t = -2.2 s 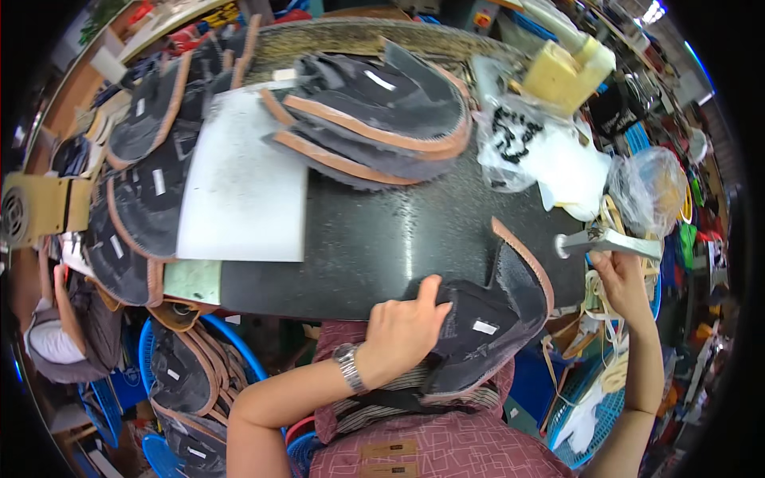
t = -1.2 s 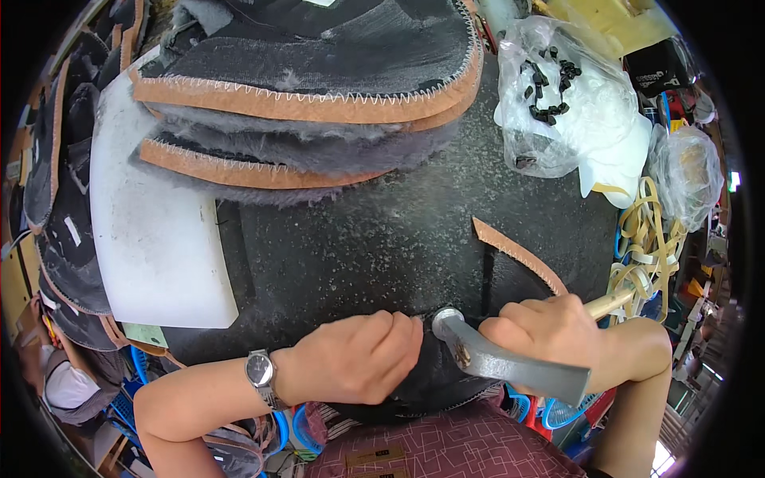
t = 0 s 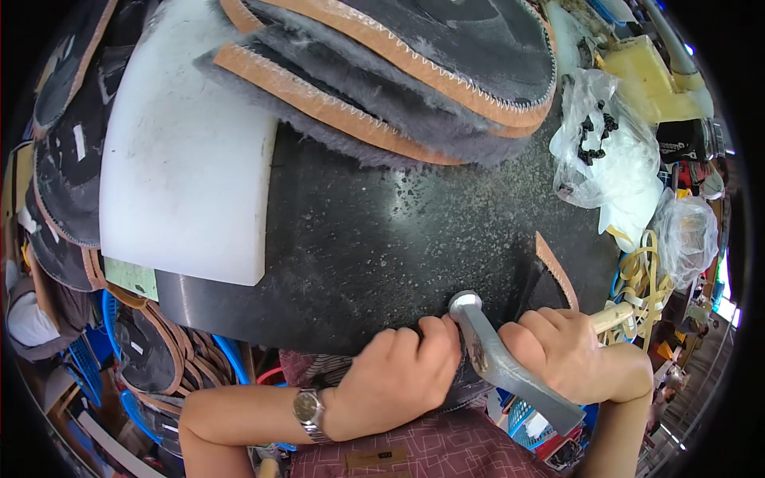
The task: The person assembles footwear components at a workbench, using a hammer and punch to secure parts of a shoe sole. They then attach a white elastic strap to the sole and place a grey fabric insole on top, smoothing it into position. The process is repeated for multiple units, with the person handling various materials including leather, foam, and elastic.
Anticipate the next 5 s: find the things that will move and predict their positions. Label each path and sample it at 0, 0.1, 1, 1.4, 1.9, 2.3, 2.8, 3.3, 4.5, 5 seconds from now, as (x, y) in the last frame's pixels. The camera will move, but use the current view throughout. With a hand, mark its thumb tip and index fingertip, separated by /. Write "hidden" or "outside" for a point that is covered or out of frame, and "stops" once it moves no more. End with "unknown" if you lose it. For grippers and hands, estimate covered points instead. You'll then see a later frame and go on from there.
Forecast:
metal hammer with wooden handle: (508, 364) (521, 344) (511, 364) (504, 378) (505, 371) (493, 370) (501, 372) (483, 381) (469, 370) (477, 354)
black shoe upper with tan trim: (502, 347) (479, 363) (417, 374) (415, 382) (436, 374) (440, 374) (426, 380) (420, 382) (407, 380) (411, 363)
left hand: (438, 347)/(440, 324) (445, 351)/(447, 314) (418, 323)/(416, 315) (420, 324)/(441, 310) (411, 332)/(432, 310) (416, 325)/(428, 309) (398, 333)/(416, 318) (384, 340)/(395, 326) (348, 346)/(364, 323) (367, 328)/(378, 301)
right hand: (512, 361)/(509, 332) (514, 352)/(510, 321) (500, 365)/(507, 336) (500, 371)/(508, 343) (505, 363)/(508, 331) (501, 360)/(502, 330) (500, 361)/(504, 336) (489, 369)/(487, 342) (457, 363)/(457, 338) (481, 358)/(462, 320)

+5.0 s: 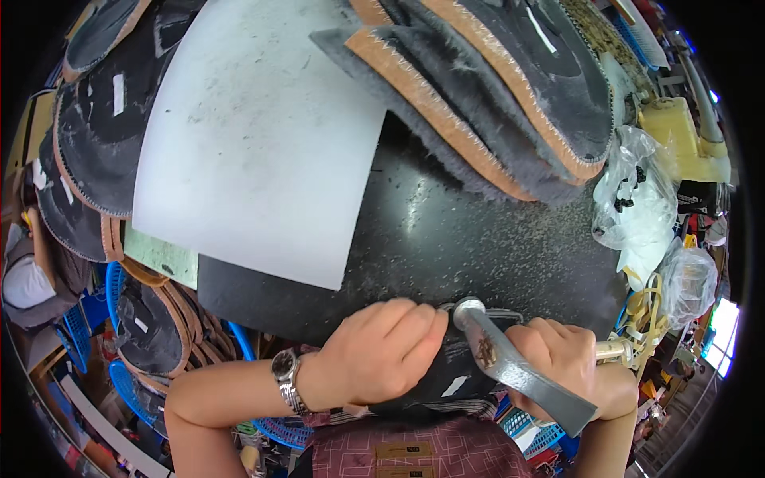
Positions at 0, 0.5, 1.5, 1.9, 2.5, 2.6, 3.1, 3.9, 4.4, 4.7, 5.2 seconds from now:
metal hammer with wooden handle: (516, 368) (509, 362) (507, 363) (518, 338) (644, 362) (700, 347) (580, 83) hidden (674, 272) (672, 329) (516, 392)
black shoe upper with tan trim: (457, 373) (462, 373) (472, 384) (475, 378) (525, 433) outside outside hidden hidden hidden hidden
black shoe upper with tan trim: (105, 30) (105, 30) (105, 30) (105, 30) (105, 30) (105, 30) (154, 5) (20, 188) outside (503, 371) (464, 379)
left hand: (424, 338)/(443, 315) (432, 344)/(432, 319) (436, 338)/(440, 318) (437, 373)/(442, 339) (489, 398)/(508, 378) (593, 275)/(651, 213) unknown
right hand: (515, 372)/(511, 338) (513, 360)/(511, 329) (510, 363)/(506, 329) (507, 350)/(508, 318) (620, 367)/(633, 342) (687, 371)/(693, 332) (553, 93)/(549, 93) unknown

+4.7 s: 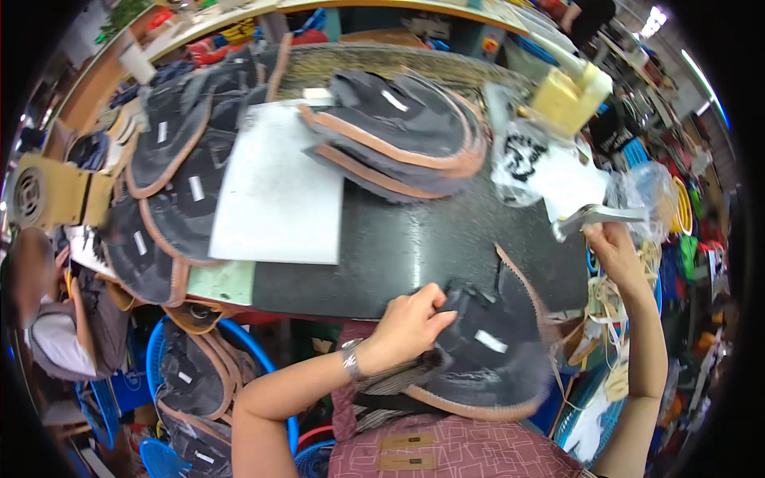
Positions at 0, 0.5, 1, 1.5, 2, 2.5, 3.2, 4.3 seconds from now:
metal hammer with wooden handle: (600, 216) (488, 334) (484, 317) (482, 311) (480, 311) (483, 308) (495, 260) (537, 298)
black shoe upper with tan trim: (488, 341) (456, 360) (447, 380) (452, 378) (481, 383) (471, 372) (484, 349) (478, 396)
left hand: (454, 314)/(442, 301) (431, 301)/(428, 276) (410, 318)/(428, 298) (413, 313)/(420, 293) (426, 318)/(425, 306) (421, 327)/(426, 305) (441, 321)/(436, 300) (469, 346)/(469, 331)
right hand: (585, 228)/(584, 233) (493, 337)/(485, 317) (487, 326)/(481, 300) (481, 312)/(474, 291) (488, 308)/(476, 288) (485, 310)/(471, 287) (479, 274)/(479, 259) (515, 318)/(515, 313)

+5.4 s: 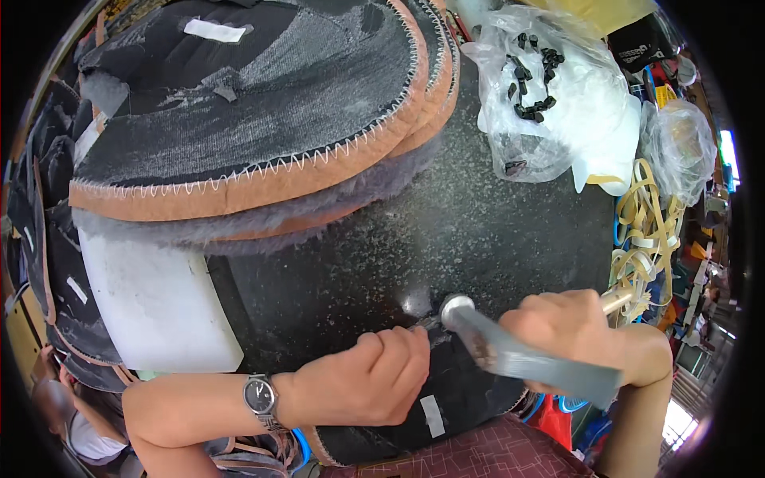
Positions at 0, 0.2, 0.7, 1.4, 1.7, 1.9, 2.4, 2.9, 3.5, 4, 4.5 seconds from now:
metal hammer with wooden handle: (520, 356) (506, 360) (505, 368) (481, 372) (478, 362) (477, 362) (472, 364) (473, 358) (467, 362) (465, 341) (522, 357)
black shoe upper with tan trim: (452, 394) (452, 400) (433, 409) (410, 413) (403, 407) (407, 411) (423, 404) (416, 408) (438, 397) (450, 390) (448, 392)
left hand: (398, 354)/(410, 334) (393, 358)/(411, 335) (364, 373)/(384, 350) (355, 366)/(361, 348) (359, 354)/(356, 343) (357, 370)/(359, 348) (374, 371)/(364, 349) (365, 363)/(358, 347) (374, 360)/(370, 351) (396, 373)/(386, 362) (413, 374)/(389, 347)
right hand: (513, 357)/(511, 333) (501, 357)/(501, 331) (487, 368)/(483, 344) (468, 379)/(451, 356) (464, 374)/(443, 347) (460, 374)/(441, 347) (458, 373)/(428, 344) (458, 376)/(431, 348) (456, 373)/(432, 344) (454, 361)/(424, 337) (498, 347)/(502, 334)

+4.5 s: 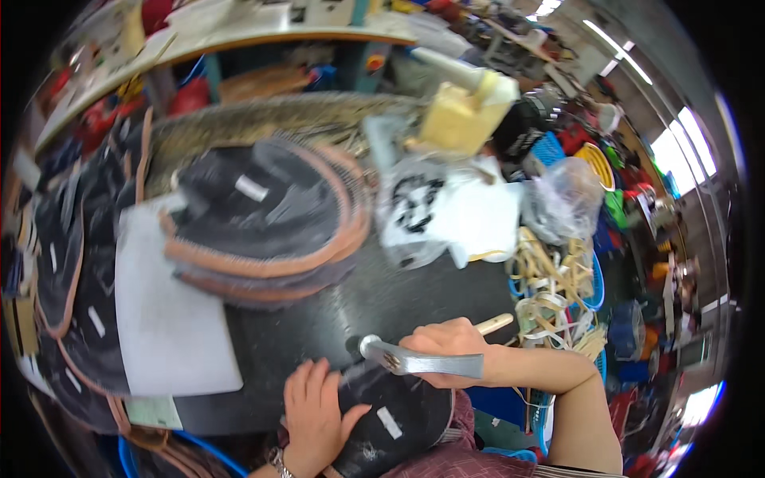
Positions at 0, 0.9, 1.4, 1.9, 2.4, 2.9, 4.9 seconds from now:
metal hammer with wooden handle: (424, 361) (520, 144) (509, 156) stops
black shoe upper with tan trim: (392, 416) (269, 209) (267, 209) (275, 365) (321, 347) stops
stack of fur-lined shoe uppers: (275, 275) (275, 275) (269, 248) (319, 334) (321, 309) stops
tangle of tan and white straps: (550, 287) (550, 287) (550, 287) (550, 287) (561, 291) (562, 364) (493, 382)
white elastic strap with tan backing: hidden hidden hidden hidden (579, 293) (576, 396) (519, 289)
left hand: (364, 408)/(342, 381) (232, 175)/(186, 176) (228, 189)/(204, 167) (266, 322)/(269, 172) (361, 289)/(375, 190) (533, 396)/(542, 379) unknown
right hand: (413, 367)/(408, 351) (485, 156)/(481, 149) (311, 173)/(314, 159) (418, 453)/(422, 341) (588, 317)/(589, 309) (617, 408)/(613, 395) (537, 391)/(539, 368)

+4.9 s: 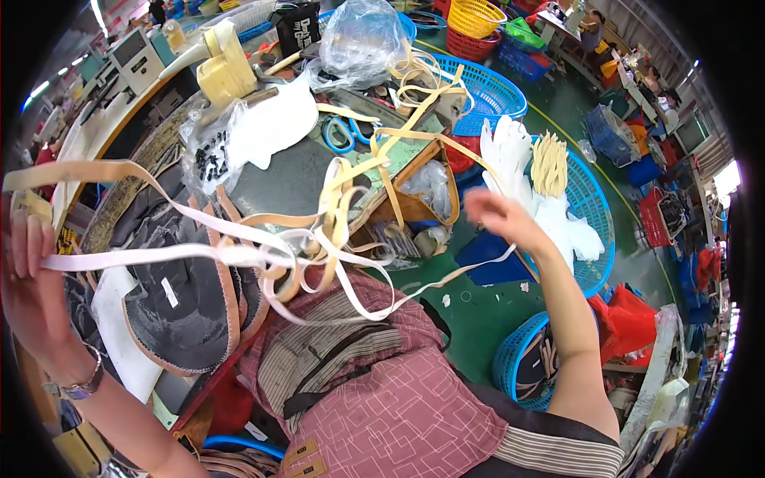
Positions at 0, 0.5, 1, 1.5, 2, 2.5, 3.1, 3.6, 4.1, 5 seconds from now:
tangle of tan and white straps: (320, 239) (427, 204) hidden hidden hidden hidden hidden hidden hidden hidden
white elastic strap with tan backing: (132, 173) (471, 240) (313, 266) (182, 273) (155, 214) (158, 268) (168, 252) (182, 228) (149, 249) (144, 243)
right hand: (471, 225)/(463, 199) (476, 2)/outside (396, 268)/(336, 273) (192, 232)/(203, 256) (194, 129)/(191, 137) (162, 261)/(160, 262) (199, 237)/(201, 233) (206, 220)/(207, 202) (165, 149)/(167, 142) (164, 231)/(171, 231)

